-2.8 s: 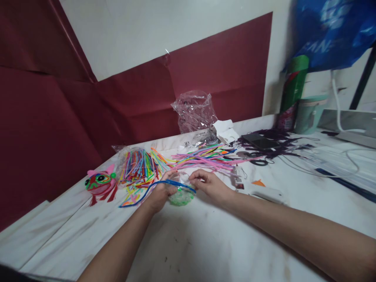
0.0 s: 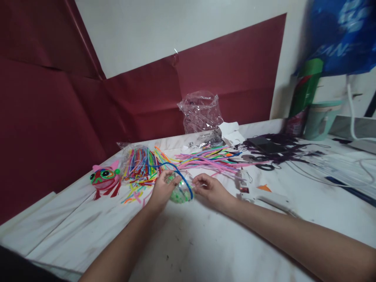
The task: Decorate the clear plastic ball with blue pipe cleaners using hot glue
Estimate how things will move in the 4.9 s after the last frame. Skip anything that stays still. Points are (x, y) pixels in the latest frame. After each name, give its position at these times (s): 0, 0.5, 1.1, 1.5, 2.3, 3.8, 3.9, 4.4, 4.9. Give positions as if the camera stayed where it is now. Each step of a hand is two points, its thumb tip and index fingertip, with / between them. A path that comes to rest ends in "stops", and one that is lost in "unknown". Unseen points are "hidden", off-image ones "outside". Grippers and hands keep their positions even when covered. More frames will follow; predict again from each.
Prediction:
blue pipe cleaner: (178, 171) (186, 167) (188, 173) (189, 172) (197, 173) (211, 169) (211, 170) (213, 170) (219, 170)
left hand: (180, 176)/(175, 172) (187, 190)/(181, 171) (186, 189)/(181, 174) (180, 177)/(182, 173) (188, 193)/(178, 168) (188, 199)/(188, 174) (188, 202)/(187, 174) (188, 195)/(185, 174) (191, 198)/(188, 175)
right hand: (194, 188)/(194, 185) (193, 190)/(195, 176) (191, 195)/(194, 181) (192, 194)/(195, 180) (192, 194)/(195, 180) (197, 185)/(197, 190) (197, 185)/(197, 189) (196, 188)/(195, 190) (195, 187)/(195, 192)

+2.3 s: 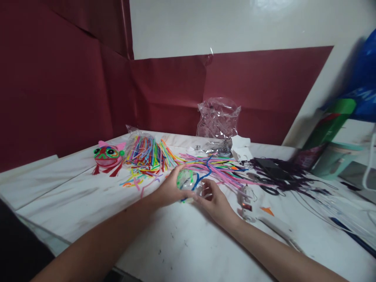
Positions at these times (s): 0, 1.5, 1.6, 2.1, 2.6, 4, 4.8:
blue pipe cleaner: (206, 176) (223, 176) (223, 177) (225, 178) (232, 179) (210, 186) (208, 190)
left hand: (194, 193)/(187, 166) (192, 199)/(196, 175) (192, 202)/(196, 175) (193, 195)/(193, 173) (197, 198)/(196, 176) (195, 196)/(192, 171) (194, 197)/(194, 171)
right hand: (196, 195)/(201, 182) (205, 188)/(204, 192) (205, 187)/(204, 192) (203, 190)/(201, 192) (203, 189)/(202, 194) (202, 187)/(204, 186) (200, 191)/(205, 189)

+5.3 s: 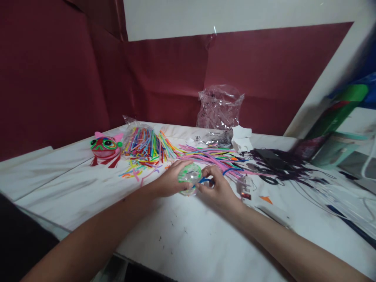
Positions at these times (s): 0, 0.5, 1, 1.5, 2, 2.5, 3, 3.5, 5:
blue pipe cleaner: (207, 180) (207, 178) (207, 179) (208, 180) (208, 181) (200, 179) (214, 182) (197, 150) (193, 214)
left hand: (194, 187)/(194, 162) (193, 184)/(192, 161) (193, 186)/(193, 162) (195, 186)/(193, 162) (194, 185)/(194, 162) (194, 186)/(191, 163) (192, 187)/(191, 163) (183, 169)/(185, 156) (195, 191)/(189, 163)
right hand: (200, 183)/(204, 179) (201, 183)/(202, 176) (201, 185)/(203, 177) (199, 183)/(203, 177) (200, 183)/(203, 176) (202, 177)/(201, 175) (202, 182)/(199, 175) (201, 179)/(203, 167) (193, 194)/(197, 167)

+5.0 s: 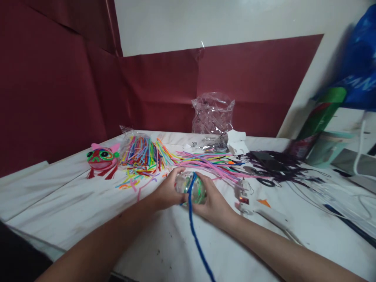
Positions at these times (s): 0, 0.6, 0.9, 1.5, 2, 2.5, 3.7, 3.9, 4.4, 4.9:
blue pipe cleaner: (192, 223) (178, 225) (178, 225) (172, 225) (175, 225) (173, 224) (171, 225) (170, 227) (174, 226) (176, 226)
right hand: (191, 202)/(194, 174) (196, 185)/(195, 177) (195, 187)/(195, 176) (194, 191)/(194, 177) (194, 192)/(194, 178) (197, 187)/(194, 179) (197, 189)/(195, 180) (194, 190)/(194, 180) (195, 192)/(192, 181) (196, 194)/(194, 182)

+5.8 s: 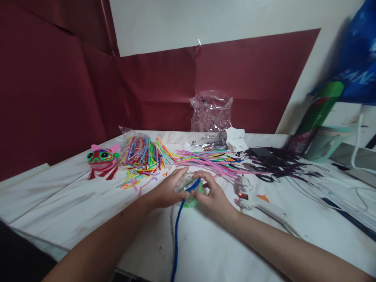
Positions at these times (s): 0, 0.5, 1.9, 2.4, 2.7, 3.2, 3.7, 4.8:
blue pipe cleaner: (177, 220) (177, 219) (168, 209) (154, 197) (154, 198) (161, 204) hidden (190, 210)
white hot glue gun: (248, 201) (248, 201) (248, 201) (248, 201) (248, 201) (246, 194) (254, 200) (234, 193)
left hand: (193, 197)/(189, 168) (189, 201)/(191, 170) (191, 182)/(191, 169) (179, 172)/(188, 169) (180, 174)/(189, 170) (183, 177)/(190, 170) unknown
right hand: (194, 192)/(193, 180) (196, 188)/(195, 177) (194, 183)/(192, 172) (193, 187)/(193, 170) (201, 173)/(198, 158) (254, 195)/(252, 188) (267, 212)/(258, 206) (230, 197)/(221, 197)

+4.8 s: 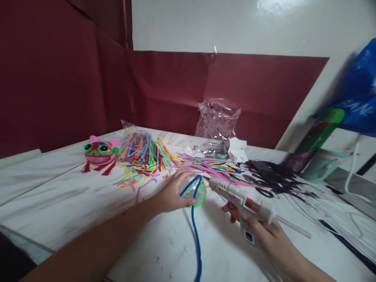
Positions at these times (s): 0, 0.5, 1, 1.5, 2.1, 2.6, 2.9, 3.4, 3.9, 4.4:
white hot glue gun: (242, 206) (236, 211) (236, 211) (235, 213) (233, 215) (231, 219) (230, 219) (231, 219) (232, 217) (230, 220)
right hand: (238, 210)/(226, 208) (233, 224)/(226, 221) (234, 225)/(229, 227) (233, 225)/(228, 226) (231, 230)/(228, 230) (232, 232)/(234, 237) (233, 232)/(235, 239) (232, 230)/(233, 234) (232, 230)/(233, 235) (228, 234)/(232, 240)

